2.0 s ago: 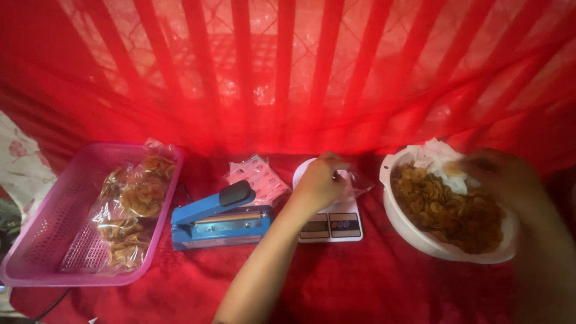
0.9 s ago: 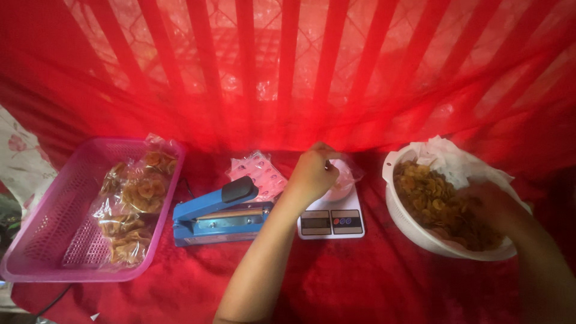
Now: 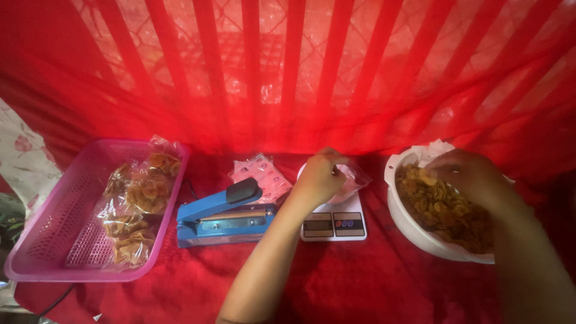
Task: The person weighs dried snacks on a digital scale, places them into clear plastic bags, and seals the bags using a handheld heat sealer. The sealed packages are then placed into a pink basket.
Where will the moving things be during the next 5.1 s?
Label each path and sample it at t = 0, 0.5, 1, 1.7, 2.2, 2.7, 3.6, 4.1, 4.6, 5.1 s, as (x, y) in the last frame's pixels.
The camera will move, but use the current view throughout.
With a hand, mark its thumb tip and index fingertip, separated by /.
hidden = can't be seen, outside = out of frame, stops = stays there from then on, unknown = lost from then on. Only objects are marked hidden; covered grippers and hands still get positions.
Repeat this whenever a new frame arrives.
small clear plastic bag: (352, 180) (353, 180) (361, 183) (353, 180) (362, 184) (350, 180) (356, 181) (365, 187) (354, 178) (359, 180)
left hand: (339, 174)/(348, 161) (338, 173)/(348, 160) (350, 183)/(359, 167) (341, 174)/(349, 161) (352, 182)/(358, 173) (342, 176)/(351, 167) (345, 178)/(353, 166) (359, 190)/(361, 178) (345, 175)/(353, 169) (348, 178)/(358, 174)
right hand: (435, 172)/(431, 169) (461, 208)/(458, 206) (379, 171)/(374, 162) (429, 200)/(426, 196) (392, 170)/(389, 160) (405, 175)/(403, 167) (413, 182)/(411, 178) (375, 177)/(370, 171) (420, 208)/(422, 202) (436, 203)/(432, 196)

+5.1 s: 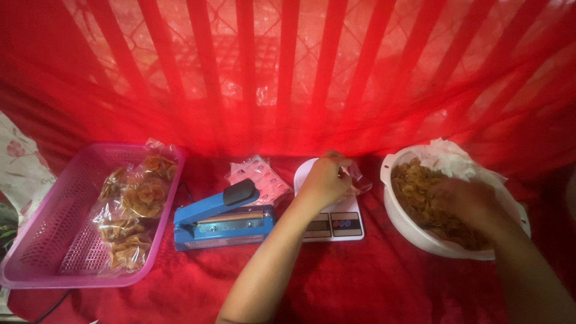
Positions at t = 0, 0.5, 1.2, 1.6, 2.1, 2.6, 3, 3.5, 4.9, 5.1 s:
small clear plastic bag: (356, 182) (353, 183) (350, 182) (351, 183) (353, 183) (354, 185) (339, 183) (340, 178) (346, 173) (345, 176)
dried snack chip: hidden hidden (436, 204) (435, 204) (433, 191) (354, 174) (344, 184) hidden hidden hidden
left hand: (344, 180)/(354, 176) (345, 178)/(351, 164) (340, 177)/(347, 163) (343, 182)/(350, 168) (344, 179)/(353, 172) (351, 190)/(347, 175) (341, 172)/(340, 162) (335, 170)/(336, 158) (337, 169)/(343, 158) (338, 172)/(344, 158)
right hand: (432, 204)/(428, 197) (437, 213)/(436, 209) (449, 197)/(443, 189) (437, 206)/(440, 202) (440, 186)/(437, 181) (365, 172)/(357, 162) (351, 172)/(348, 164) (435, 183)/(439, 189) (422, 204)/(424, 190) (420, 211)/(424, 205)

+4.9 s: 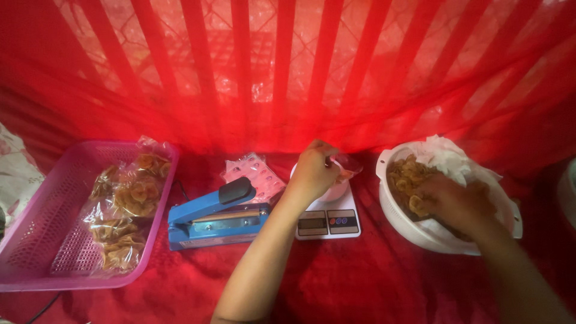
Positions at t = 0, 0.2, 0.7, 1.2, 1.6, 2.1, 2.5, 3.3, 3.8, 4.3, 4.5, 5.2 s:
small clear plastic bag: (343, 171) (342, 174) (349, 180) (335, 178) (347, 178) (348, 173) (353, 178) (352, 179) (354, 179) (339, 179) stops
dried snack chip: (418, 204) (418, 207) (384, 167) hidden hidden hidden hidden hidden hidden hidden hidden hidden
dried snack chip: hidden hidden hidden hidden hidden hidden (455, 188) (407, 163) (408, 166) hidden hidden hidden
left hand: (334, 168)/(340, 156) (335, 170)/(341, 156) (340, 175)/(344, 165) (332, 167)/(334, 157) (330, 170)/(345, 157) (342, 176)/(350, 160) (341, 178)/(348, 160) (351, 185)/(357, 175) (347, 189)/(355, 172) (339, 177)/(340, 167) (331, 172)/(339, 160) (336, 172)/(343, 162)
right hand: (418, 202)/(419, 188) (416, 208)/(420, 203) (389, 167)/(392, 166) (347, 163)/(353, 165) (359, 165)/(359, 165) (472, 205)/(467, 198) (470, 192)/(467, 189) (421, 168)/(421, 165) (415, 169)/(414, 164) (349, 179)/(342, 161) (351, 174)/(346, 164) (483, 169)/(477, 161)

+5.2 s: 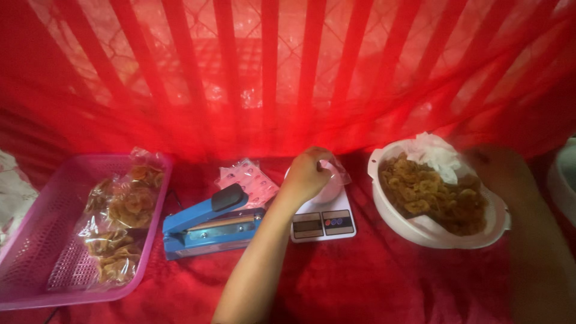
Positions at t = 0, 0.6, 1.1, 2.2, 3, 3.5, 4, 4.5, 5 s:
dried snack chip: hidden (434, 170) (342, 183) hidden hidden hidden hidden hidden hidden
left hand: (327, 171)/(333, 161) (338, 181)/(342, 174) (336, 179)/(336, 166) (338, 172)/(338, 164) (333, 175)/(339, 168) (338, 176)/(336, 166) (323, 169)/(329, 166) (318, 170)/(327, 158) (324, 173)/(334, 162)
right hand: (473, 160)/(467, 152) (442, 168)/(441, 166) (353, 166)/(350, 156) (466, 209)/(464, 207) (456, 208)/(453, 208) (417, 169)/(427, 165) (341, 165)/(345, 166) (336, 158)/(343, 163) (455, 158)/(452, 157)

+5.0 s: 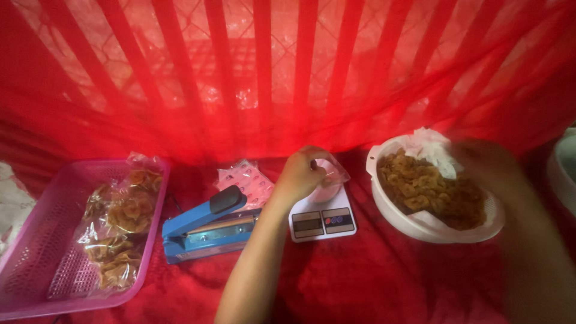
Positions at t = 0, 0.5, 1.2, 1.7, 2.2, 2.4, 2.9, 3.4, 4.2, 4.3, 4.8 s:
dried snack chip: hidden hidden (456, 199) (339, 169) hidden hidden hidden hidden hidden hidden hidden
left hand: (322, 173)/(332, 162) (325, 174)/(335, 162) (326, 175)/(335, 163) (323, 177)/(333, 166) (322, 176)/(330, 164) (319, 171)/(326, 159) (315, 167)/(324, 155) (317, 167)/(321, 153) (323, 166)/(329, 155) (324, 171)/(330, 160) (333, 176)/(338, 164)
right hand: (452, 153)/(449, 152) (470, 201)/(469, 197) (462, 203)/(458, 196) (346, 166)/(342, 161) (333, 164)/(330, 156) (377, 150)/(376, 145) (456, 202)/(455, 197) (457, 204)/(453, 199) (465, 197)/(463, 188) (466, 192)/(462, 182) (347, 165)/(347, 156)

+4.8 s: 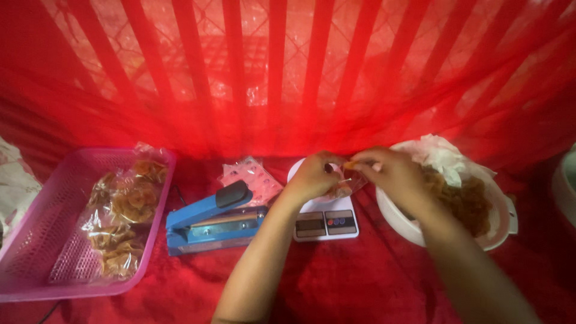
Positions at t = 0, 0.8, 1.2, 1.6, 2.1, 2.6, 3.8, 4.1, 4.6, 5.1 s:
small clear plastic bag: (347, 183) (342, 177) (339, 176) (341, 175) (346, 186) (335, 174) stops
dried snack chip: hidden hidden hidden (467, 192) (347, 171) (341, 175) hidden hidden hidden hidden
left hand: (339, 178)/(344, 166) (340, 173)/(343, 163) (337, 173)/(340, 165) (337, 173)/(341, 165) (342, 181)/(346, 172) (331, 166)/(335, 159) (328, 169)/(339, 159) (330, 169)/(341, 161) (328, 169)/(338, 158) (329, 168)/(338, 156)
right hand: (354, 167)/(354, 158) (470, 188)/(464, 181) (471, 190)/(471, 187) (468, 193)/(462, 189) (355, 174)/(347, 166) (354, 167)/(353, 166) (480, 193)/(480, 187) (482, 198)/(473, 196) (453, 192)/(447, 183) (454, 195)/(446, 181)

